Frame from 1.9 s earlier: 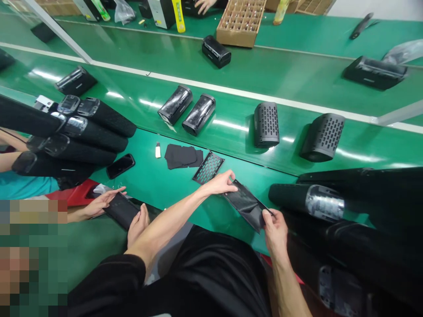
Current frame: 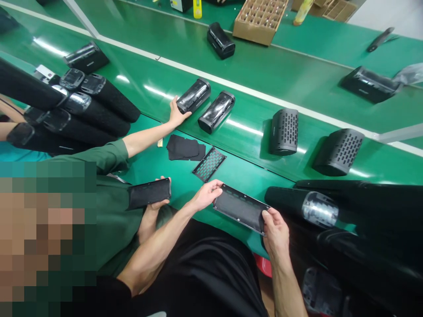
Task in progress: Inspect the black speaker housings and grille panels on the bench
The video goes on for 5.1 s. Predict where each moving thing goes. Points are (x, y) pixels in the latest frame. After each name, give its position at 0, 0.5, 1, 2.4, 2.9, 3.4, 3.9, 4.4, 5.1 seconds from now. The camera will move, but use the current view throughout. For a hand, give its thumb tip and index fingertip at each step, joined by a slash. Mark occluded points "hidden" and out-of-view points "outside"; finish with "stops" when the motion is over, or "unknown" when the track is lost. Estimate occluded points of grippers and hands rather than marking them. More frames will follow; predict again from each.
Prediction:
black grille panel with fabric lining: (241, 209) (242, 208) (242, 207) (242, 203) (242, 203) (241, 203) (241, 204) (238, 203) (235, 202)
left hand: (225, 191)/(223, 188) (225, 194)/(225, 186) (223, 198)/(226, 185) (223, 196)/(226, 182) (222, 198)/(226, 182) (222, 196)/(225, 182) (222, 195)/(225, 182) (221, 185)/(220, 184) (218, 182)/(218, 182)
right hand: (263, 210)/(265, 209) (264, 210)/(266, 210) (263, 209)/(266, 209) (257, 214)/(261, 204) (257, 214)/(260, 204) (258, 209)/(259, 204) (260, 207)/(258, 204) (258, 205)/(256, 204) (255, 203)/(255, 202)

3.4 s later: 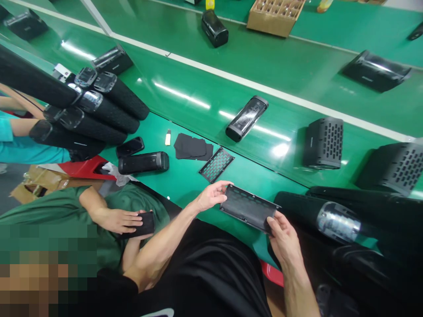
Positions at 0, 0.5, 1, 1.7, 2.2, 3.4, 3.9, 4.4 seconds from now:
black grille panel with fabric lining: (249, 208) (248, 208) (245, 207) (243, 206) (241, 202) (234, 190) stops
left hand: (229, 199)/(232, 185) (228, 198)/(232, 184) (229, 188)/(227, 186) (226, 184)/(225, 184) (224, 182)/(224, 181) (215, 174)/(216, 183) (218, 175)/(217, 184) (219, 176)/(217, 185)
right hand: (267, 215)/(268, 210) (269, 214)/(267, 209) (267, 211)/(265, 210) (264, 209)/(263, 207) (264, 206)/(261, 206) (255, 190)/(256, 194) stops

